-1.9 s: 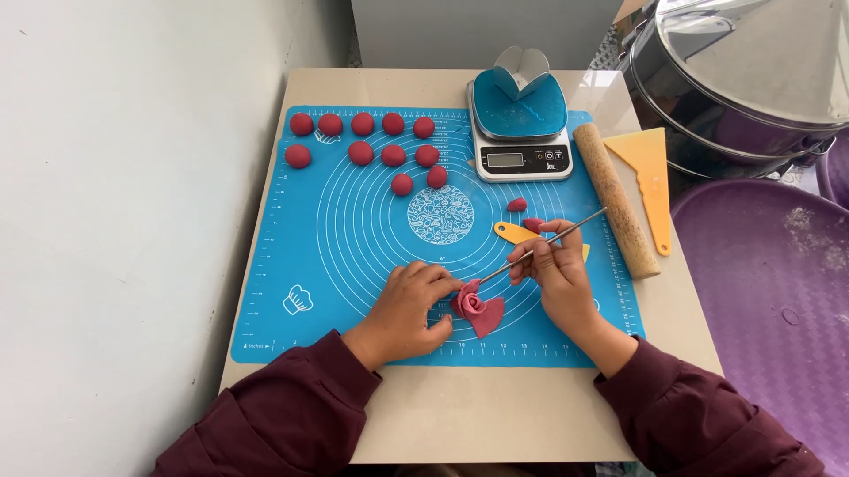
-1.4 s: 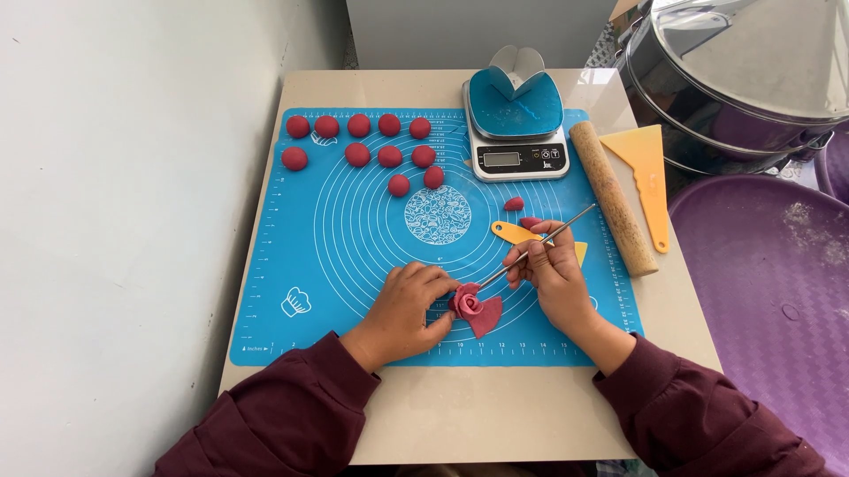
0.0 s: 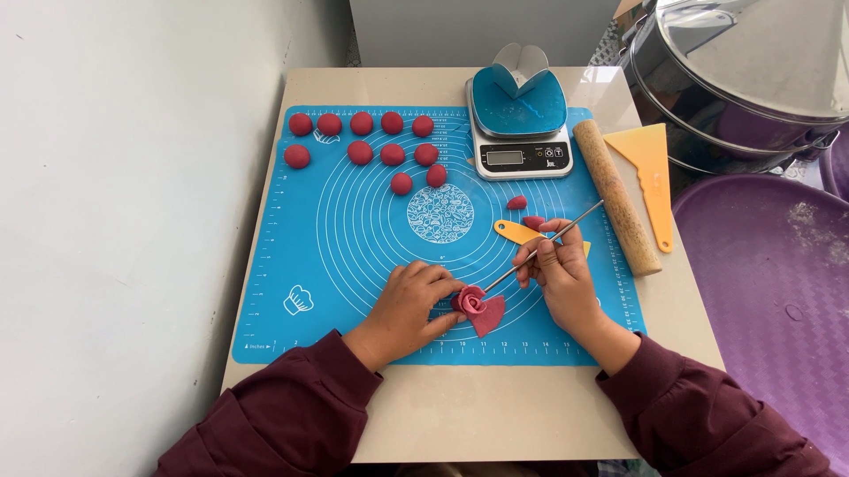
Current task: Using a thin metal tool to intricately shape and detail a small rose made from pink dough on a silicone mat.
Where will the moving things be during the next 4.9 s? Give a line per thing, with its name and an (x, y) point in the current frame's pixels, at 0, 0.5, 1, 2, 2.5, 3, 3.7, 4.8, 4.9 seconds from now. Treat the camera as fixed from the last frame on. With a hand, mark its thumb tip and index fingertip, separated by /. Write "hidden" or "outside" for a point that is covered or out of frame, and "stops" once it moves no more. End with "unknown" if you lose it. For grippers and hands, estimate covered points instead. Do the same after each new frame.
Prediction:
left hand: (464, 315)/(464, 289) (463, 315)/(464, 289) (462, 315)/(464, 290) (463, 314)/(465, 289) (463, 315)/(465, 289) (464, 315)/(466, 289) (458, 291)/(456, 295) (458, 314)/(469, 289) (459, 316)/(468, 290)
right hand: (543, 241)/(539, 229) (543, 243)/(538, 230) (545, 245)/(542, 231) (559, 249)/(556, 236) (557, 249)/(555, 235) stops

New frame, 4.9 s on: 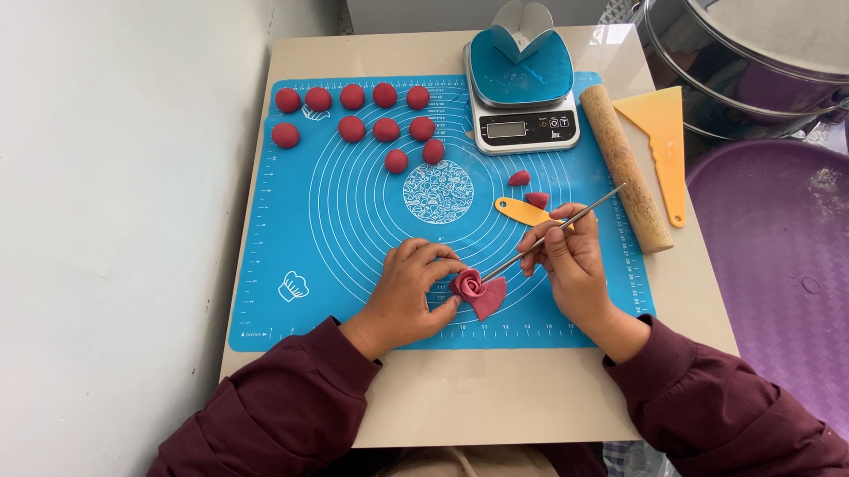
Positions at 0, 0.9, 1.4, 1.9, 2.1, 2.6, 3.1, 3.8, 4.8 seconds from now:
thin metal stick tool: (553, 233) (555, 270) (508, 370) (498, 371) (498, 383) (486, 374) (486, 376) (475, 369) (478, 372)
left hand: (458, 301)/(467, 273) (462, 300)/(466, 274) (461, 297)/(465, 271) (453, 297)/(461, 270) (443, 287)/(453, 268) stops
right hand: (555, 229)/(553, 216) (540, 274)/(540, 271) (491, 362)/(502, 371) (485, 369)/(494, 376) (476, 378)/(489, 387) (469, 363)/(480, 375) (466, 364)/(478, 378) (464, 365)/(463, 371) (465, 363)/(466, 369)

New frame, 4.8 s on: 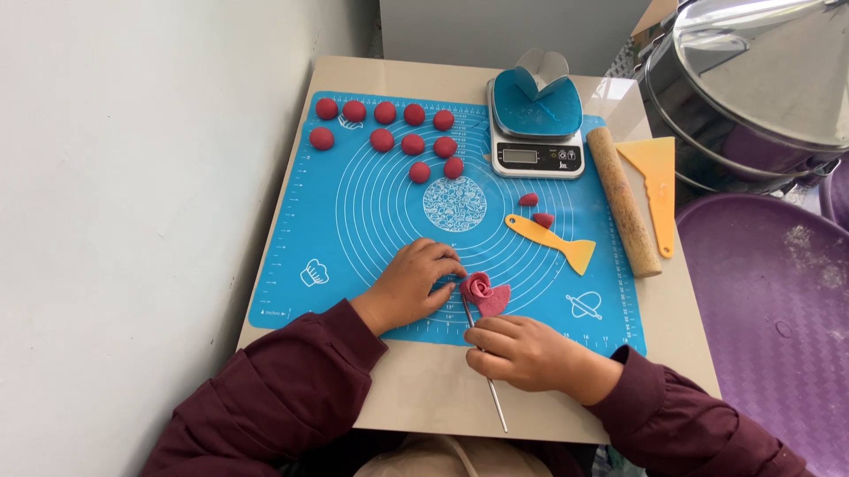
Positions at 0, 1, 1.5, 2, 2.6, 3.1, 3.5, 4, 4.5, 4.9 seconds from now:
thin metal stick tool: (484, 360) (581, 250) (559, 245) (552, 259) (553, 270) (529, 243) (551, 282) (546, 300) (548, 313) (538, 300)
small yellow spatula: (550, 238) (550, 238) (550, 238) (550, 238) (550, 238) (551, 238) (552, 222) stops
small pink dough piece: (543, 220) (543, 220) (543, 220) (543, 220) (543, 220) (543, 220) (565, 198) (580, 191) stops
left hand: (455, 287)/(464, 276) (449, 274)/(463, 262) (453, 273)/(459, 262) (493, 313)/(484, 310) (488, 304)/(490, 292) (464, 276)/(471, 271) (477, 291)/(485, 288) (478, 303)/(485, 294) (487, 324)/(493, 318) (479, 331)/(484, 323)
right hand: (473, 352)/(474, 357) (578, 259)/(564, 246) (543, 254)/(601, 199) (527, 273)/(543, 260) (517, 283)/(529, 272) (552, 241)/(552, 231) (559, 222)/(562, 218) (558, 256)/(559, 226) (600, 307)/(592, 292) (531, 299)/(533, 298)

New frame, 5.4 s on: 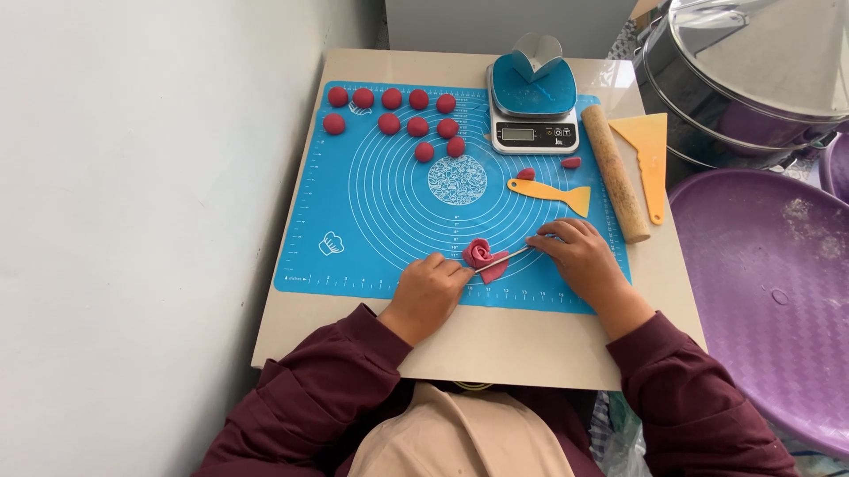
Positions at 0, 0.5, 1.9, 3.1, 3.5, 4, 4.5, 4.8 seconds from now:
thin metal stick tool: (520, 252) (524, 258) (529, 262) (529, 266) (529, 267) (529, 269) (521, 239) (513, 233)
left hand: (465, 280)/(469, 275) (466, 276)/(469, 273) (477, 288)/(479, 281) (487, 297)/(488, 279) (492, 301)/(490, 284) (495, 305)/(491, 288) (495, 308)/(488, 284) (501, 316)/(496, 285)
right hand: (541, 244)/(533, 243) (519, 264)/(510, 264) (517, 267)/(513, 270) (520, 269)/(511, 270) (521, 271)/(511, 277) (519, 271)/(514, 277) (525, 238)/(513, 241) (511, 248)/(508, 251)

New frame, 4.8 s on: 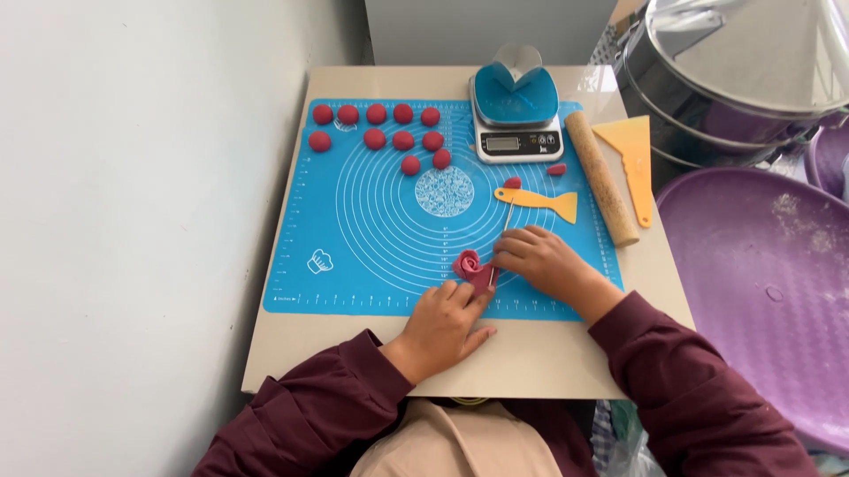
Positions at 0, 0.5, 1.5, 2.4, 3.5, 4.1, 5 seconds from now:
thin metal stick tool: (501, 244) (504, 253) (511, 252) (520, 260) (519, 311) (523, 303) (523, 303)
left hand: (493, 328)/(487, 297) (504, 315)/(481, 295) (513, 336)/(506, 299) (519, 344)/(523, 307) (448, 241)/(450, 224) (449, 244)/(451, 226) (451, 248)/(452, 230)
right hand: (500, 259)/(498, 262) (494, 284)/(487, 270) (508, 282)/(498, 270) (518, 270)/(508, 264) (513, 280)/(501, 249) (504, 277)/(495, 239) (503, 295)/(497, 254)

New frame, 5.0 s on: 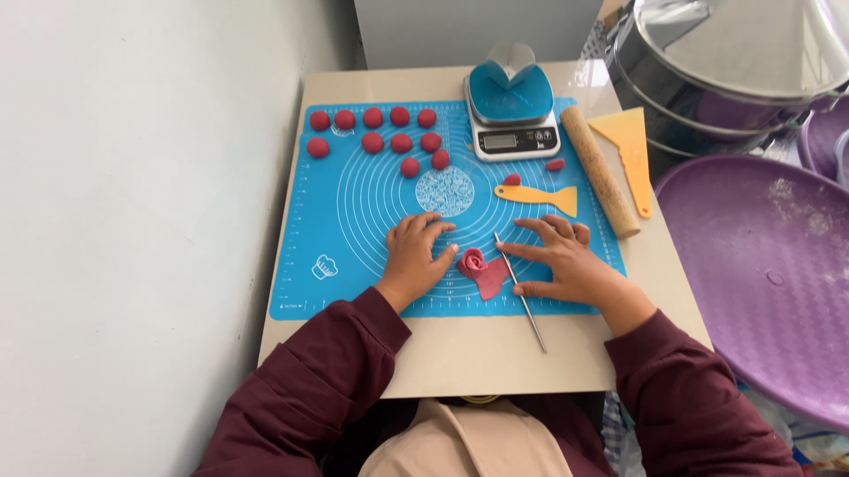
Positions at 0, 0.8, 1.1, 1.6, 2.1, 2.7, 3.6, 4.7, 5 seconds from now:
left hand: (453, 247)/(454, 229) (448, 238)/(451, 221) (448, 238)/(451, 221) (447, 237)/(450, 220) (450, 238)/(454, 220) (464, 252)/(475, 239) (495, 290)/(482, 280) (501, 294)/(481, 283) (495, 286)/(483, 285)
right hand: (509, 292)/(500, 252) (504, 263)/(501, 259) (504, 263)/(503, 257) (503, 257)/(505, 259) (497, 270)/(495, 257) (503, 264)/(501, 245) (499, 262)/(482, 246) (501, 263)/(487, 259) (499, 266)/(486, 261)

